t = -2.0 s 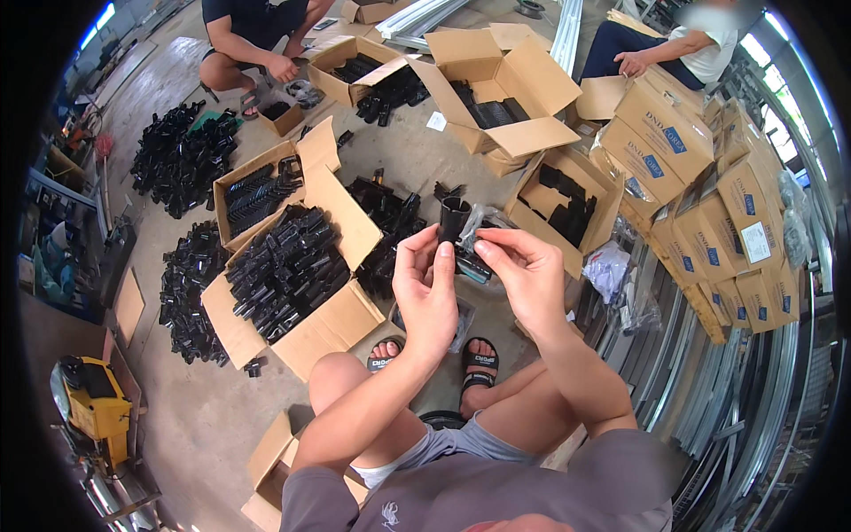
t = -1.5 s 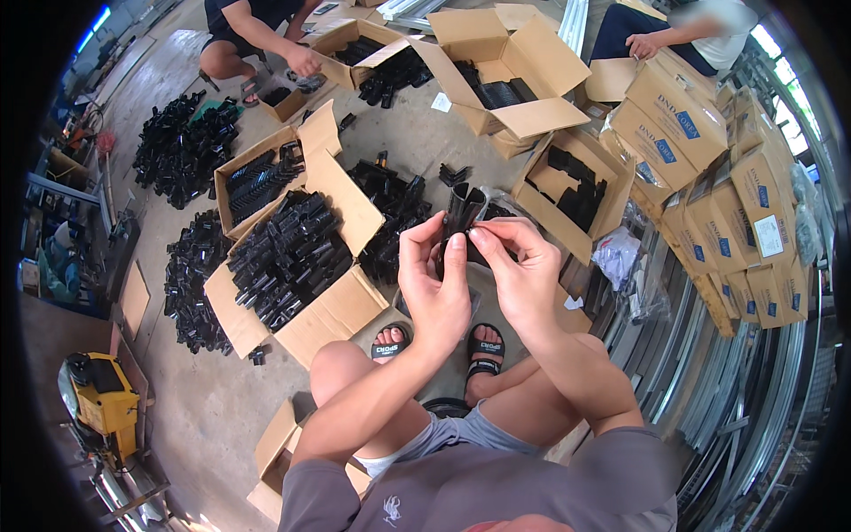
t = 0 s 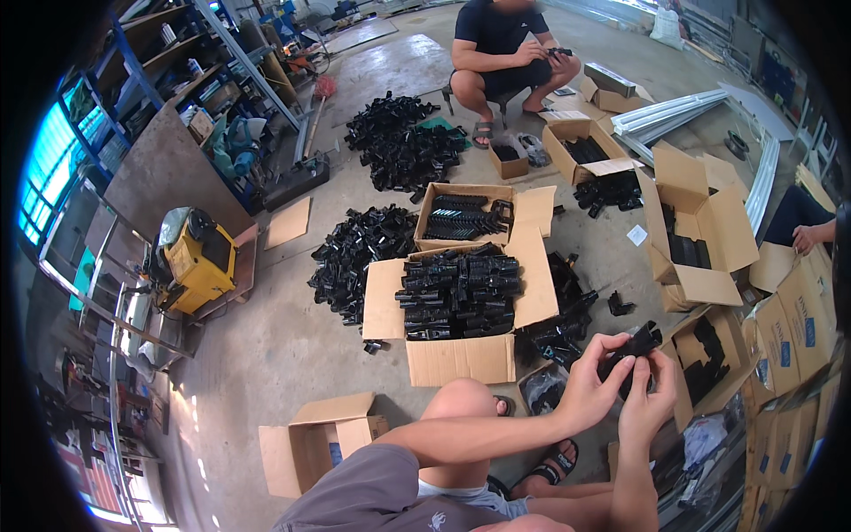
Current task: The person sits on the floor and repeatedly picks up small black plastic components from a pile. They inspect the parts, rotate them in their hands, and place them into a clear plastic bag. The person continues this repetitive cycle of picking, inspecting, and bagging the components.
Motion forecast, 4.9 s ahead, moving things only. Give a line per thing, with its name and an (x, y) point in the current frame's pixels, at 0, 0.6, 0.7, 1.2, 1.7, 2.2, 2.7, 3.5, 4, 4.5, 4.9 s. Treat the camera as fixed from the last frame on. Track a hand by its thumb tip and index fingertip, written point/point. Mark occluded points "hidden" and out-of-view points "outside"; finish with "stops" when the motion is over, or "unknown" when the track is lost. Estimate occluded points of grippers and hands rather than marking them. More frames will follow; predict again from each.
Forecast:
black pipe joint connector: (630, 350) (628, 347) (626, 347) (629, 340) (628, 339) (627, 337) (645, 357) (642, 352) (610, 344) (617, 342) (616, 337)
left hand: (629, 358)/(625, 340) (627, 358)/(624, 340) (625, 358)/(622, 340) (621, 357)/(617, 338) (620, 354)/(615, 337) (619, 346)/(617, 332) (629, 392)/(633, 376) (626, 387)/(632, 365) (579, 358)/(588, 329) (583, 358)/(593, 331) (585, 351)/(598, 315)
right hand: (646, 358)/(645, 358) (640, 361)/(643, 357) (638, 361)/(642, 358) (638, 358)/(643, 354) (641, 360)/(648, 352) (633, 361)/(632, 351) (664, 362)/(655, 357) (656, 363)/(659, 350) (645, 361)/(640, 367) (626, 394)/(627, 393) (626, 396)/(627, 393)

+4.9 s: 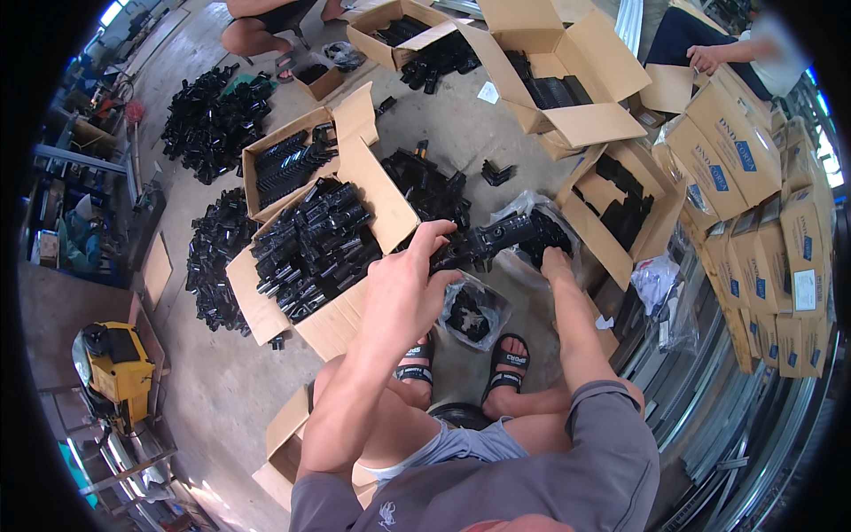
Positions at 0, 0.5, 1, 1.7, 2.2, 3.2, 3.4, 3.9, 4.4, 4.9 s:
black pipe joint connector: (484, 242) (481, 242) (496, 263) (500, 285) (495, 244) (450, 178) (427, 175) (391, 168) (411, 169) (427, 181)
left hand: (452, 276)/(446, 227) (457, 271)/(448, 231) (474, 286)/(470, 250) (486, 300)/(483, 272) (475, 278)/(460, 245) (427, 225)/(429, 213) (417, 222)/(418, 212) (397, 215)/(413, 198) (408, 229)/(402, 210) (419, 246)/(397, 219)
right hand: (547, 262)/(546, 258) (550, 244)/(550, 239) (542, 253)/(538, 237) (511, 290)/(511, 282) (564, 257)/(564, 252) (471, 322)/(470, 319) (470, 324)/(470, 320) (484, 269)/(487, 262) (437, 217)/(455, 201) (445, 232)/(455, 213)

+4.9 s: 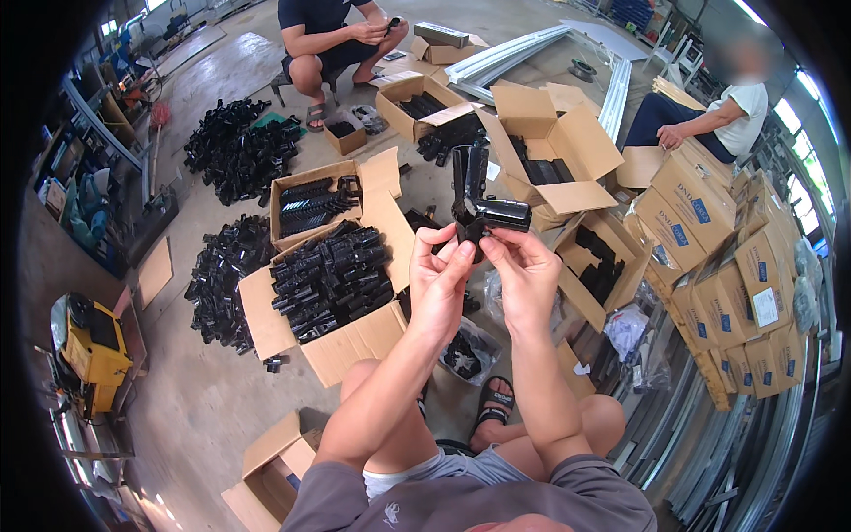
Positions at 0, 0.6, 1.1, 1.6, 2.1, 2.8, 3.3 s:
black pipe joint connector: (476, 206) (478, 209) (481, 212) (489, 214) (498, 213) stops
left hand: (467, 246)/(453, 229) (470, 247)/(454, 230) (472, 248)/(457, 231) (479, 252)/(460, 239) (487, 252)/(469, 242) stops
right hand: (483, 240)/(490, 229) (488, 240)/(494, 231) (491, 242)/(496, 233) (492, 238)/(501, 231) (502, 240)/(509, 232) stops

